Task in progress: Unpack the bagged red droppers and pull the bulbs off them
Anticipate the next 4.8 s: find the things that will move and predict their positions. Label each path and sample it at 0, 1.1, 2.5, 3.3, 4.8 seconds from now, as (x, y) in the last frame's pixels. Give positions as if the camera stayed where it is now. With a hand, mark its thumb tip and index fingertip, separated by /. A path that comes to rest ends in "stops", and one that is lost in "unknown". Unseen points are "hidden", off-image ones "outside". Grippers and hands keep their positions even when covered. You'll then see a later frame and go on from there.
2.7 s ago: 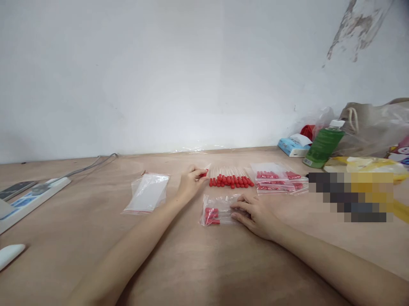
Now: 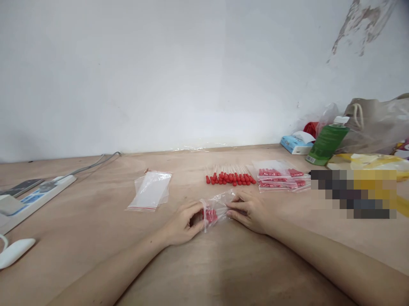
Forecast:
clear zip bag with red seal: (219, 209) (218, 209) (218, 210) (218, 210) (156, 193)
bunch of red-bulbed droppers: (212, 215) (195, 205) (207, 175) (209, 177) (209, 177)
left hand: (208, 220)/(215, 209) (194, 210)/(202, 204) (215, 180)/(211, 172) (207, 175)/(207, 172) (155, 188)/(153, 181)
right hand: (230, 214)/(226, 209) (232, 215)/(227, 210) (231, 215)/(227, 209) (232, 215)/(227, 208) (232, 224)/(225, 204)

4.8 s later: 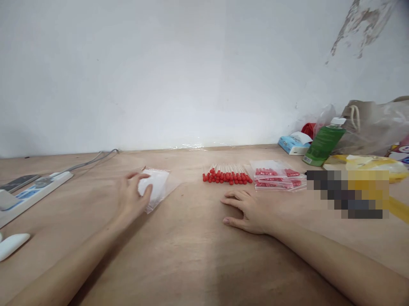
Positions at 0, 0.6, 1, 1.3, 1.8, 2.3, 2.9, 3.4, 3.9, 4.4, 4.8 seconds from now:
clear zip bag with red seal: (267, 169) (267, 169) (267, 169) (267, 169) (267, 169) (265, 170) (224, 200) (209, 216) (205, 218) (201, 219) (201, 222)
bunch of red-bulbed droppers: hidden hidden hidden hidden hidden hidden (234, 184) (212, 205) hidden hidden hidden
bunch of red-bulbed droppers: hidden hidden hidden hidden hidden hidden (238, 195) (215, 217) (213, 217) (208, 220) (208, 221)
left hand: (151, 186)/(150, 178) (212, 168)/(214, 171) (204, 169)/(204, 169) (206, 171)/(203, 168) (194, 171)/(194, 171) (195, 183)/(196, 183) (197, 186)/(199, 177) (199, 222)/(212, 207) (216, 206)/(228, 202) (216, 207)/(224, 211) (217, 210)/(224, 211)

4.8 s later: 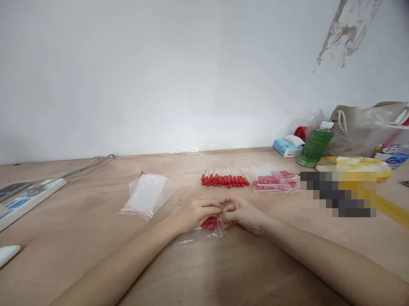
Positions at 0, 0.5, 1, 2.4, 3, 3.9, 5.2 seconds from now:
left hand: (216, 214)/(223, 215) (217, 217)/(222, 215) (216, 213)/(222, 215) (216, 220)/(223, 218) (215, 218)/(216, 218) (207, 208)/(213, 209) (199, 231)/(203, 208)
right hand: (220, 221)/(219, 203) (219, 221)/(220, 203) (218, 220)/(219, 202) (216, 222)/(219, 205) (219, 218)/(217, 203) (222, 218)/(220, 213) (210, 220)/(209, 218)

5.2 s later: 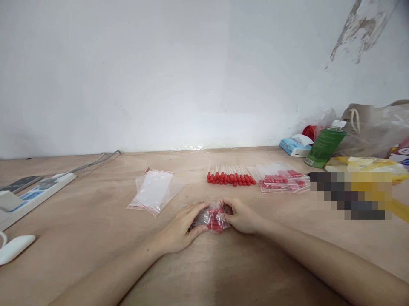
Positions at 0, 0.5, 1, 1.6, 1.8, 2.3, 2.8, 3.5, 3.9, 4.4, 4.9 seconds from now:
bunch of red-bulbed droppers: (216, 213) (230, 202) (232, 174) (200, 181) (200, 174) (203, 177) stops
bunch of red-bulbed droppers: (214, 225) (213, 220) (213, 220) (213, 220) (213, 220) (213, 220) (213, 220) (213, 220) (215, 221) (232, 214) (244, 201)
right hand: (217, 217)/(216, 215) (234, 200)/(232, 197) (238, 178)/(234, 173) (226, 208)/(220, 199) (235, 203)/(231, 201) (234, 205)/(232, 204) (233, 211)/(227, 211) (223, 226)/(220, 221) (223, 227)/(216, 222) (238, 223)/(231, 211) (249, 206)/(243, 200)

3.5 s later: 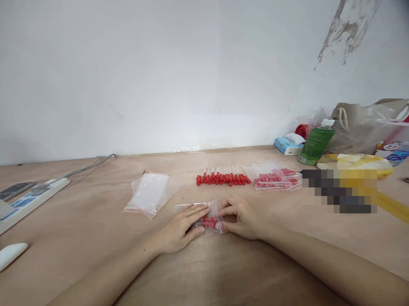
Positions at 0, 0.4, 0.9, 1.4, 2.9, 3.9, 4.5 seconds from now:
clear zip bag with red seal: (201, 218) (199, 220) (201, 219) (198, 217) (151, 196) (142, 195) (142, 195)
bunch of red-bulbed droppers: (208, 222) (210, 221) (227, 214) (239, 201) (201, 177) (202, 177) (198, 179)
left hand: (204, 230)/(212, 210) (208, 244)/(212, 210) (203, 241)/(213, 217) (202, 240)/(211, 218) (163, 190)/(162, 181) (209, 185)/(205, 172) (205, 184)/(202, 172)
right hand: (218, 226)/(215, 221) (219, 227)/(212, 222) (233, 223)/(226, 211) (244, 205)/(238, 199) (201, 175)/(199, 180) (226, 173)/(226, 169) (274, 185)/(270, 176)

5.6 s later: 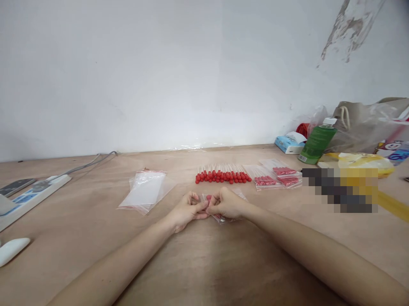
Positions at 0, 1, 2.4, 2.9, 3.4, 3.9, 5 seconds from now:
bunch of red-bulbed droppers: hidden hidden (211, 205) (212, 207) (212, 205) (199, 198) (191, 178)
left hand: (212, 201)/(198, 201) (210, 199)/(202, 194) (200, 200)/(205, 202) (211, 216)/(208, 206) (212, 213)/(213, 200) (203, 205)/(204, 197) (194, 183)/(195, 177)
right hand: (210, 211)/(213, 215) (209, 203)/(212, 212) (234, 207)/(229, 201) (233, 204)/(232, 200) stops

